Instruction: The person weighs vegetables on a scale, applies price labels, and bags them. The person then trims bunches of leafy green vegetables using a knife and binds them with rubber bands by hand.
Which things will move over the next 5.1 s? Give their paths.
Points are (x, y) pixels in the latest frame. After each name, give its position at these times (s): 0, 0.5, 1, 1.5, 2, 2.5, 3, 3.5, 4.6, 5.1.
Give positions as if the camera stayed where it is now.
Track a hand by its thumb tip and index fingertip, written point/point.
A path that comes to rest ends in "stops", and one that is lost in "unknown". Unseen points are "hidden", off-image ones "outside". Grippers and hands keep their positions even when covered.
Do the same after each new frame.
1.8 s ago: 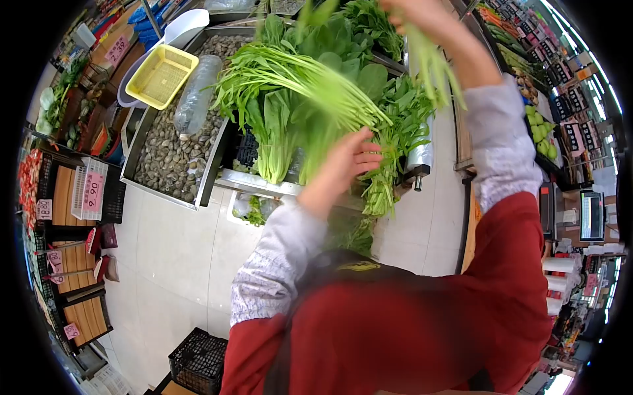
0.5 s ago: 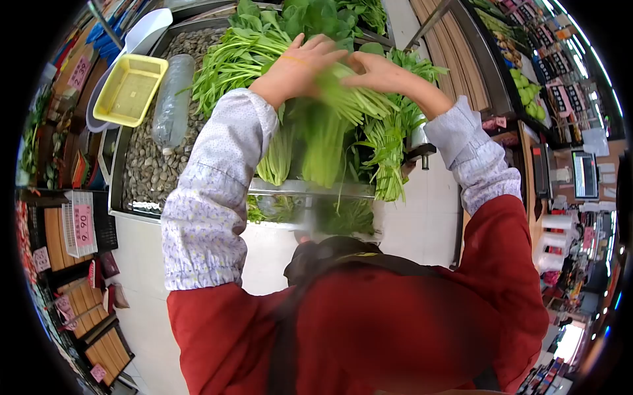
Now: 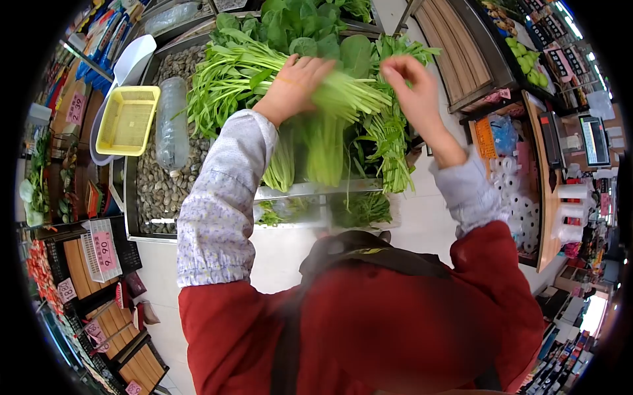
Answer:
large bunch of water spinach: (282, 81) (291, 79) (300, 66) (315, 63) (273, 11) (175, 13) (349, 270) (343, 300) (359, 264) (363, 266)
left hand: (313, 103)/(334, 62) (312, 92)/(338, 67) (319, 82)/(338, 59) (325, 76)/(345, 48) outside unknown
right hand: (379, 76)/(376, 70) (330, 113)/(322, 106) (331, 105)/(329, 91) (324, 84)/(322, 73) (294, 25)/outside unknown

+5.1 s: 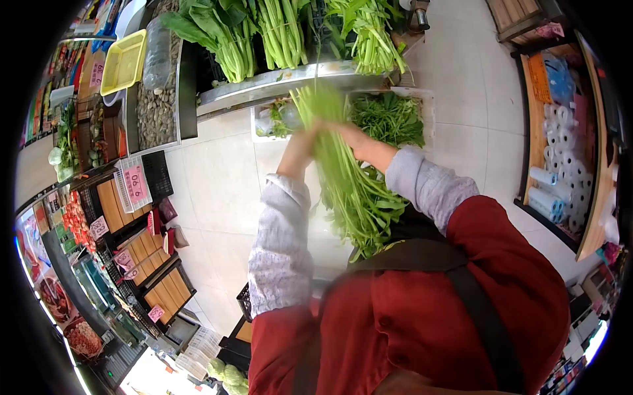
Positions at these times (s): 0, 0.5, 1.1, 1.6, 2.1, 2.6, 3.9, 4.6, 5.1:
large bunch of water spinach: (344, 176) (337, 182) (338, 180) (340, 177) (345, 173) (324, 193) (254, 220) (340, 257) (345, 261)
left hand: (317, 116)/(321, 120) (308, 127)/(310, 131) (309, 124)/(321, 127) (317, 130)/(323, 126) (332, 127)/(326, 117) (319, 187)/(314, 160) (261, 224)/(259, 203) (337, 307)/(357, 255) (337, 313)/(351, 283)
right hand: (323, 127)/(318, 130) (318, 128)/(312, 135) (320, 125)/(315, 132) (324, 122)/(325, 128) (326, 111)/(326, 118) (305, 173)/(303, 146) (353, 120)/(347, 108) (298, 257)/(271, 236) (316, 198)/(292, 199)

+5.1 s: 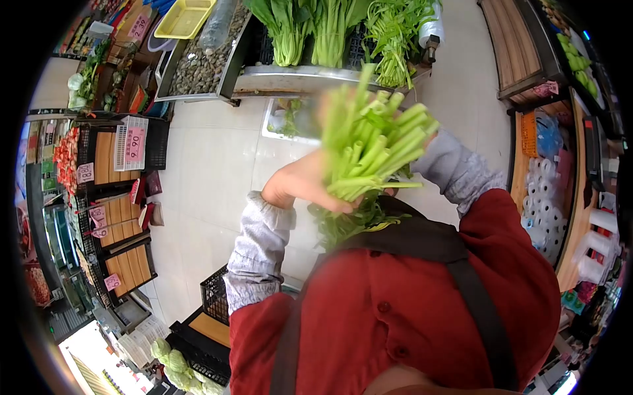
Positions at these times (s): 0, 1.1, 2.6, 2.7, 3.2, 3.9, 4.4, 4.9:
large bunch of water spinach: (364, 160) (320, 131) (335, 115) (338, 106) (349, 105) (373, 107) (371, 108) (366, 129)
thin rubber band: hidden hidden hidden hidden (412, 87) (462, 76) (453, 49) hidden
left hand: (347, 213)/(363, 187) (345, 138)/(342, 108) (351, 93)/(347, 76) (356, 91)/(348, 73) (359, 119)/(364, 87) (388, 125)/(398, 93) (393, 114)/(404, 88) (391, 127)/(401, 106)
right hand: (350, 119)/(329, 122) (417, 77)/(366, 38) (418, 66)/(410, 51) (402, 62)/(394, 53) (417, 67)/(384, 42) (446, 98)/(431, 49) (452, 63)/(428, 28) (431, 131)/(392, 73)

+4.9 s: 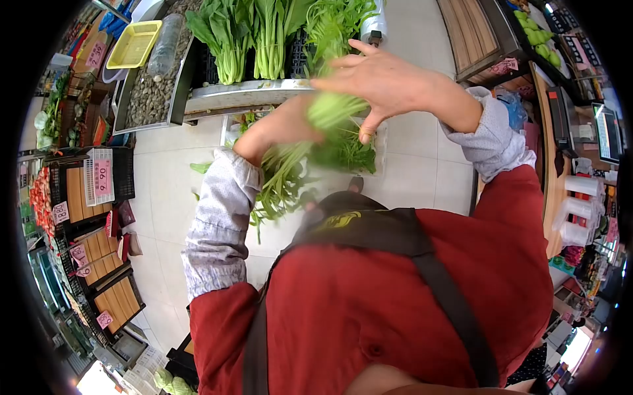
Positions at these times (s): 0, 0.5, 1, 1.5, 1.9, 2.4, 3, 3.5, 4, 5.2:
large bunch of water spinach: (302, 143) (306, 130) (313, 107) (288, 109) (288, 104) (286, 121) (292, 118) (298, 117) (361, 155) (362, 187)
curved knife with wooden handle: hidden hidden hidden hidden hidden hidden (373, 63) (372, 72) (369, 81) (362, 137)
left hand: (327, 138)/(336, 114) (328, 139)/(335, 110) (326, 102)/(316, 68) (280, 128)/(266, 92) (276, 90)/(277, 84) (280, 105)/(276, 91) (296, 116)/(288, 101) (314, 116)/(306, 106) (360, 146)/(347, 142) (365, 173)/(356, 174)
right hand: (367, 136)/(319, 83) (336, 70)/(344, 61) (303, 113)/(307, 86) (290, 111)/(288, 94) (282, 114)/(290, 93) (365, 63)/(364, 67) (374, 65)/(369, 67) (383, 77)/(371, 80) (384, 101)/(383, 101) (367, 142)/(364, 135)

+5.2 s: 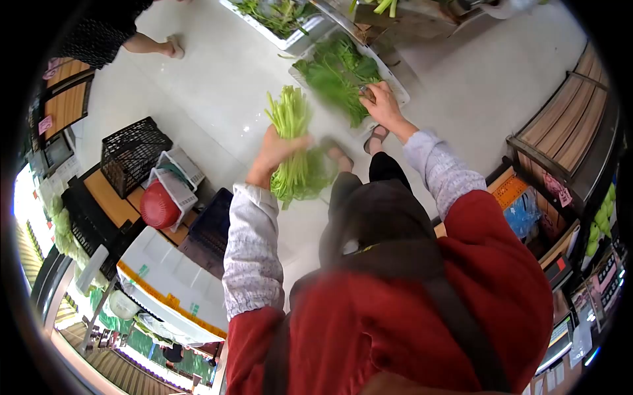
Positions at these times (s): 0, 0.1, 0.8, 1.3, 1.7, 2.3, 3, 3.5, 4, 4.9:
large bunch of water spinach: (292, 148) (296, 142) (279, 143) (286, 147) (284, 144) (283, 143) (281, 145) (282, 142) (284, 140) (315, 131)
curved knife with wooden handle: (360, 89) (354, 82) (343, 106) hidden hidden hidden hidden (337, 120) (338, 122) (341, 113)
left hand: (310, 135)/(302, 126) (314, 127)/(307, 120) (333, 115)/(324, 108) (329, 119)/(322, 115) (329, 119)/(323, 114) (327, 118)/(321, 113) (327, 119)/(321, 114) (328, 119)/(321, 116) (327, 119)/(321, 115) (324, 118)/(326, 118)
right hand: (360, 99)/(366, 89) (360, 102)/(366, 91) (342, 111)/(346, 107) (334, 114)/(338, 111) (333, 115)/(337, 113) (332, 116)/(337, 114) (334, 119)/(340, 118) (335, 123)/(341, 123) (337, 127)/(343, 126) (340, 118)/(345, 116)

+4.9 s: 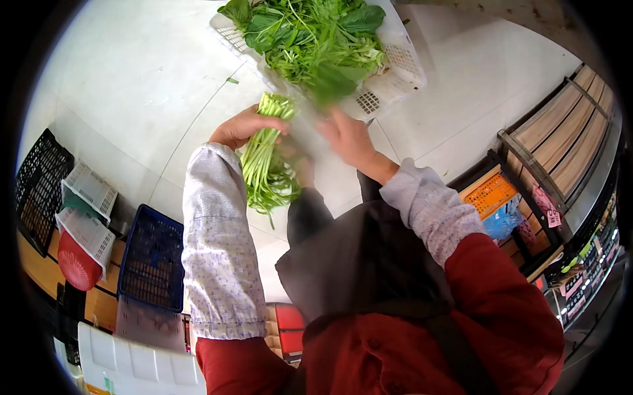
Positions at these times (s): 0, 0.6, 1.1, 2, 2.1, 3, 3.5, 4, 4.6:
large bunch of water spinach: (267, 153) (267, 219) (346, 392) hidden hidden hidden hidden hidden hidden
curved knife with wooden handle: (321, 112) (368, 140) hidden hidden hidden hidden hidden hidden hidden
left hand: (288, 124)/(289, 120) (266, 178)/(286, 158) outside/(399, 328) unknown
right hand: (321, 124)/(330, 118) (367, 155)/(372, 141) (490, 375)/(503, 373) unknown

